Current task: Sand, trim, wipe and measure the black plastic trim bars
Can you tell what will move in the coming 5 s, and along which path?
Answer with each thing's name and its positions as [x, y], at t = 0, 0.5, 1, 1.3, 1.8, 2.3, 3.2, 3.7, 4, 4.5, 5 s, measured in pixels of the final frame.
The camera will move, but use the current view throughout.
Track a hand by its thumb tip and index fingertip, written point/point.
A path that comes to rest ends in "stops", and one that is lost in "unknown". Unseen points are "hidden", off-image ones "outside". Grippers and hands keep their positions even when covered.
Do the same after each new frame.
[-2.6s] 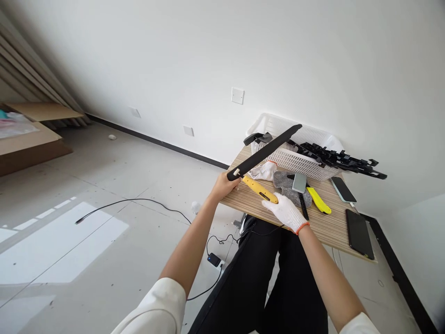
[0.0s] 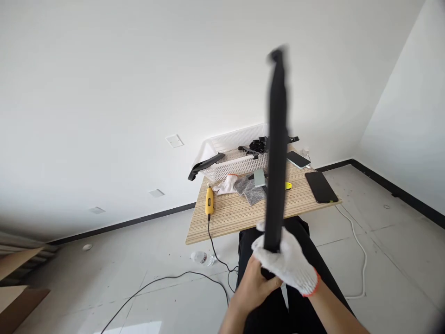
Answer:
long black plastic trim bar: [277, 162] [279, 215] [298, 228] [302, 221] [276, 218] [273, 216] [254, 194] [259, 230] [235, 229] [218, 223] [235, 213]
grey cloth: [250, 189] [250, 189] [250, 189] [249, 181] [239, 184] [241, 193] [249, 199] [206, 234] [166, 259] [151, 261] [173, 243]
left hand: [280, 271]/[275, 250] [238, 199]/[234, 199] [249, 186]/[248, 193] [239, 172]/[241, 180] [255, 191]/[258, 189] [262, 203]/[264, 190] [262, 215]/[271, 200] [171, 213]/[179, 206] [127, 238]/[143, 229] [100, 260]/[133, 253] [123, 231]/[142, 243]
right hand: [254, 246]/[256, 232] [286, 244]/[289, 243] [299, 244]/[305, 254] [297, 234]/[303, 240] [287, 244]/[289, 224] [288, 238]/[290, 216] [280, 229]/[286, 211] [296, 242]/[292, 222] [268, 230]/[265, 211] [259, 212]/[252, 198] [278, 205]/[269, 193]

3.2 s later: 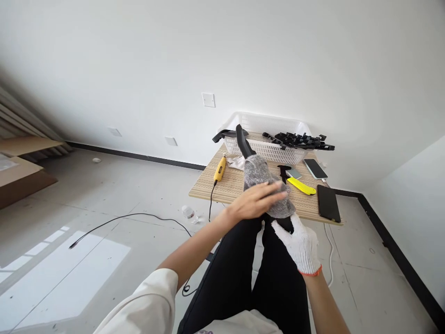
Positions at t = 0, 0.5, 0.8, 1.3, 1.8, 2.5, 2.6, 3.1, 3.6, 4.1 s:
long black plastic trim bar: [264, 183] [256, 215] [236, 204] [223, 192] [240, 191] [252, 192] [246, 195] [245, 207] [243, 209] [252, 202]
grey cloth: [264, 184] [229, 193] [179, 200] [162, 196] [183, 190] [193, 156] [222, 169] [262, 187] [261, 207] [263, 198]
left hand: [271, 203]/[284, 193] [207, 161]/[213, 158] [156, 166]/[171, 165] [129, 173]/[152, 181] [150, 160]/[159, 177] [166, 91]/[173, 121] [218, 123]/[214, 138] [249, 167]/[245, 170] [248, 198]/[248, 207] [219, 213]/[223, 202]
right hand: [277, 222]/[289, 210] [288, 240]/[290, 222] [267, 218]/[271, 200] [264, 200]/[264, 184] [283, 202]/[279, 187] [287, 197]/[283, 185] [269, 194]/[277, 172] [271, 167]/[275, 177] [267, 169]/[268, 174] [247, 205]/[251, 192]

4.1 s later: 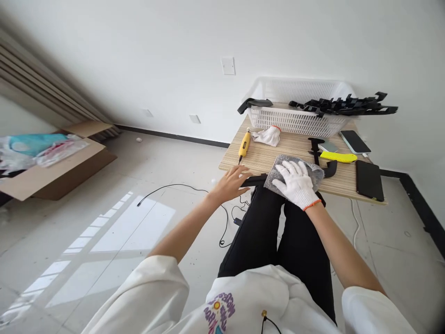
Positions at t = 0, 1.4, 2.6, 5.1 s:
grey cloth: [292, 174] [291, 180] [301, 175] [349, 166]
left hand: [248, 187]/[251, 177] [252, 184]/[247, 181] [253, 185]/[251, 181] [246, 183]/[244, 183]
right hand: [275, 181]/[278, 168] [274, 182]/[278, 174] [289, 178]/[295, 157] [353, 174]/[355, 153]

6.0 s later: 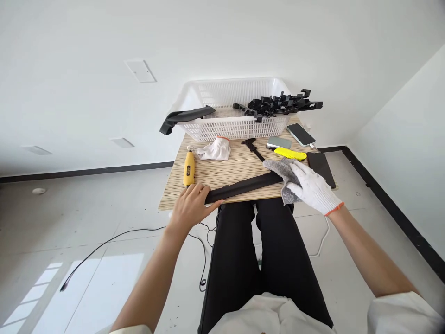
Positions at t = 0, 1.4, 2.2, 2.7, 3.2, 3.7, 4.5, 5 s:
grey cloth: [287, 177] [285, 156] [291, 153] [254, 173] [278, 164] [272, 163] [274, 165] [271, 172]
left hand: [222, 200]/[209, 195] [254, 186]/[248, 181] [255, 187]/[249, 183] [252, 185]/[248, 182] [260, 185]/[251, 178] [260, 184]/[251, 177] [302, 136]/[307, 128] [298, 143]/[308, 139]
right hand: [290, 181]/[290, 164] [289, 157]/[296, 160] [297, 156]/[302, 160] [255, 182]/[253, 166] [282, 169]/[285, 157] [276, 169]/[285, 158] [272, 170]/[277, 165] [268, 174]/[274, 166]

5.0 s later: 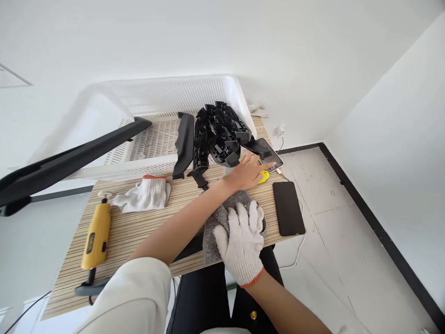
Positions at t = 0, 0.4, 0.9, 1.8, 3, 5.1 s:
left hand: [262, 171]/[274, 163] [259, 170]/[263, 161] [259, 166]/[262, 155] [273, 176]/[276, 160] [260, 183]/[267, 168] [264, 174]/[267, 159]

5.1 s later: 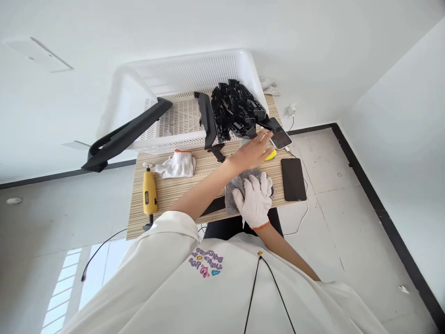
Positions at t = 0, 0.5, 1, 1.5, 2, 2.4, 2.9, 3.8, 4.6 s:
left hand: [274, 150]/[277, 137] [243, 269]/[263, 252] unknown

